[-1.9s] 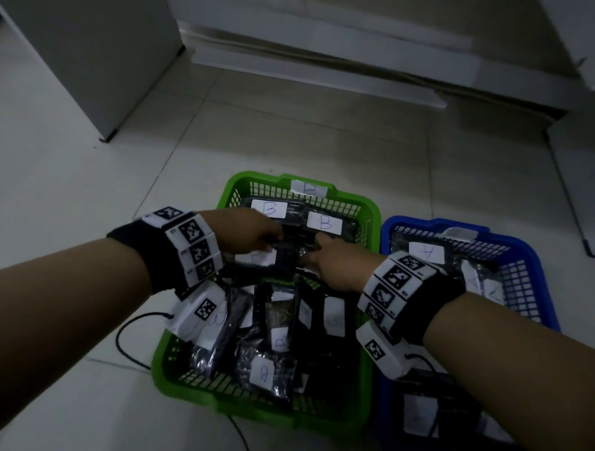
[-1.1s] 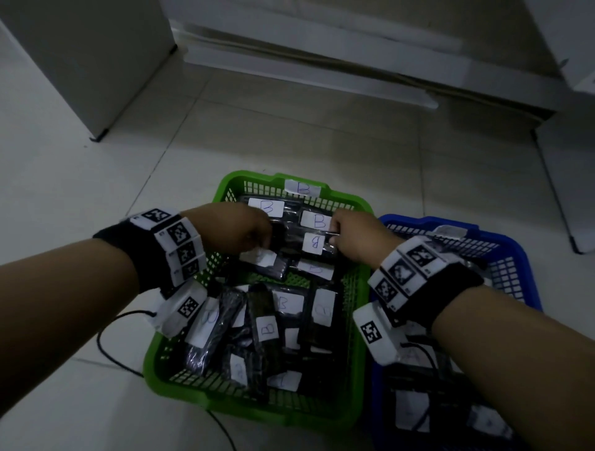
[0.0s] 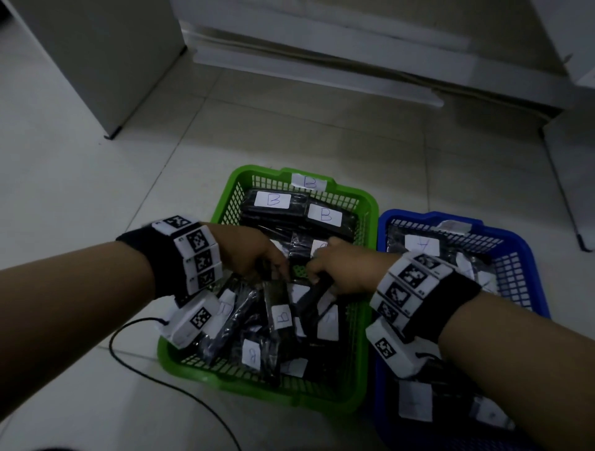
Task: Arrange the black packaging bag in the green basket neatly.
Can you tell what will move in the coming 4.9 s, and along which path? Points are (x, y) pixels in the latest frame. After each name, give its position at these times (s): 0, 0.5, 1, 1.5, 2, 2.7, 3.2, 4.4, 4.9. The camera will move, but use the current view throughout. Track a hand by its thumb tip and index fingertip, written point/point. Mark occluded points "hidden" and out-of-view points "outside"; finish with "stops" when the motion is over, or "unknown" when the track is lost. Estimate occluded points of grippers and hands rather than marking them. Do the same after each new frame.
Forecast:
olive-black bag labeled B: (279, 312) (287, 319) (259, 236) (267, 239) (276, 239) (267, 245) stops
black bag labeled B: (311, 247) (312, 243) (311, 242) (310, 244) (307, 244) (325, 244) stops
black bag labeled B: hidden hidden hidden hidden hidden (263, 263) (243, 256) (261, 268) (272, 275)
black bag labeled B: (299, 296) (299, 296) (299, 296) (299, 296) (299, 296) (295, 284) (299, 288) (308, 288) (313, 288)
black bag labeled B: (327, 323) (327, 323) (327, 323) (327, 323) (327, 323) (327, 323) (327, 323) (327, 323) (316, 342)
left hand: (254, 284)/(284, 281) (275, 305)/(296, 282) (246, 211)/(249, 200) (256, 241)/(273, 214) (260, 239)/(273, 219) (240, 267)/(250, 267) (245, 226)/(257, 224) (253, 249)/(257, 227) (259, 291)/(251, 267)
right hand: (328, 296)/(314, 280) (330, 243)/(327, 223) (330, 263)/(323, 235) (329, 269)/(323, 237) (318, 266)/(307, 247) (315, 269)/(306, 271) (321, 267)/(316, 280) (326, 283)/(304, 266) (305, 346)/(310, 308)

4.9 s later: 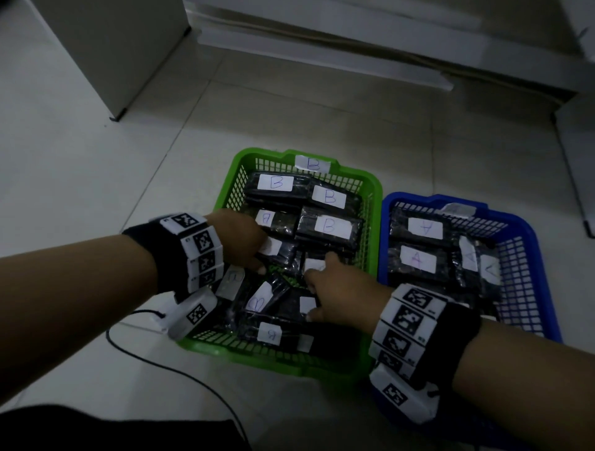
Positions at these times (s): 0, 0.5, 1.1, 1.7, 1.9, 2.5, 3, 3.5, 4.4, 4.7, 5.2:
black bag labeled B: (270, 333) (270, 333) (270, 333) (270, 333) (270, 333) (252, 341) (252, 268) (241, 258) (252, 274) (250, 274) (240, 246)
black bag labeled B: (275, 249) (268, 252) (273, 262) (268, 256) stops
black bag labeled B: (316, 266) (320, 270) (321, 270) (318, 272) (316, 274) (308, 291) (314, 282) (312, 294) (317, 274) (318, 275) hidden
black bag labeled B: (320, 305) (307, 311) (304, 307) (311, 310) stops
left hand: (263, 269)/(256, 247) (252, 306)/(264, 253) (263, 288)/(280, 252) (273, 297)/(273, 286) (264, 326)/(279, 311) (253, 328)/(264, 319) (256, 258)/(257, 248) (249, 249)/(248, 239) (257, 268)/(260, 256) (253, 266)/(256, 254) (246, 240)/(245, 232)
right hand: (308, 322)/(313, 286) (311, 347)/(292, 290) (313, 338)/(294, 278) (314, 300)/(304, 241) (312, 303)/(315, 259) (307, 315)/(305, 268) (312, 299)/(310, 263) (314, 306)/(308, 280) (325, 279)/(319, 271) (321, 273)/(318, 255) (308, 291)/(306, 278)

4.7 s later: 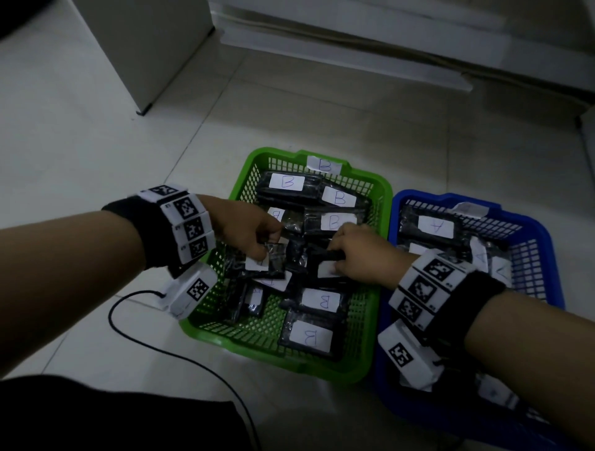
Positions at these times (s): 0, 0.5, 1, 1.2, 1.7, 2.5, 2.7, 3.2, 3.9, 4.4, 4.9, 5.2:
black bag labeled B: (260, 260) (249, 234) (228, 233) (228, 248) (228, 239) (247, 253) (257, 264) (275, 267) (279, 249) stops
black bag labeled B: (334, 221) (334, 221) (334, 221) (334, 221) (334, 221) (334, 221) (334, 221) (334, 221) (328, 231) (327, 232) (326, 225) (336, 229)
long black bag labeled B: hidden hidden (284, 275) (270, 295) stops
left hand: (264, 254)/(267, 243) (259, 229)/(257, 221) (243, 214)/(242, 215) (249, 227)/(249, 226) (243, 220)/(244, 223) (255, 242)/(257, 240) (264, 249)/(264, 248) (272, 261)/(291, 239) (282, 257)/(291, 246) (276, 234)/(300, 202) (286, 237)/(301, 226) (319, 300)/(317, 288)
right hand: (328, 265)/(327, 249) (316, 282)/(314, 270) (287, 257)/(285, 234) (276, 280)/(277, 252) (289, 268)/(280, 255) (332, 264)/(330, 239) (333, 263)/(322, 249) (326, 292)/(320, 277) (342, 241)/(326, 231) (332, 263)/(319, 256) (330, 261)/(324, 251) (331, 285)/(333, 263)

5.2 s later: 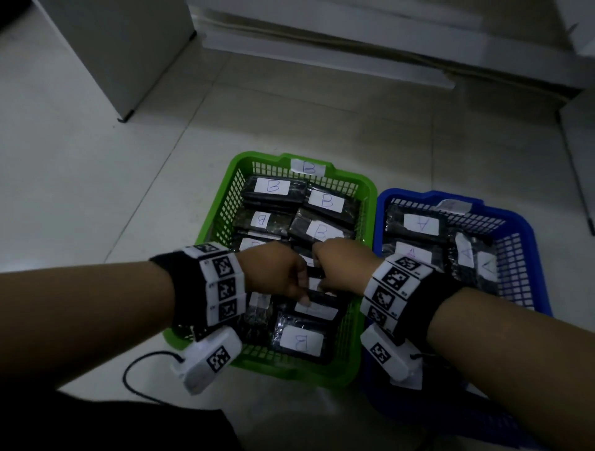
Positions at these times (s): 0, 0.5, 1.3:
black bag labeled B: (253, 245) (248, 242) (262, 254)
black bag labeled B: (316, 282) (300, 265) (312, 268)
left hand: (306, 303)/(305, 291) (237, 225)/(244, 223) (254, 252)/(273, 239)
right hand: (319, 287)/(320, 265) (315, 294)/(309, 275) (325, 245)/(306, 227)

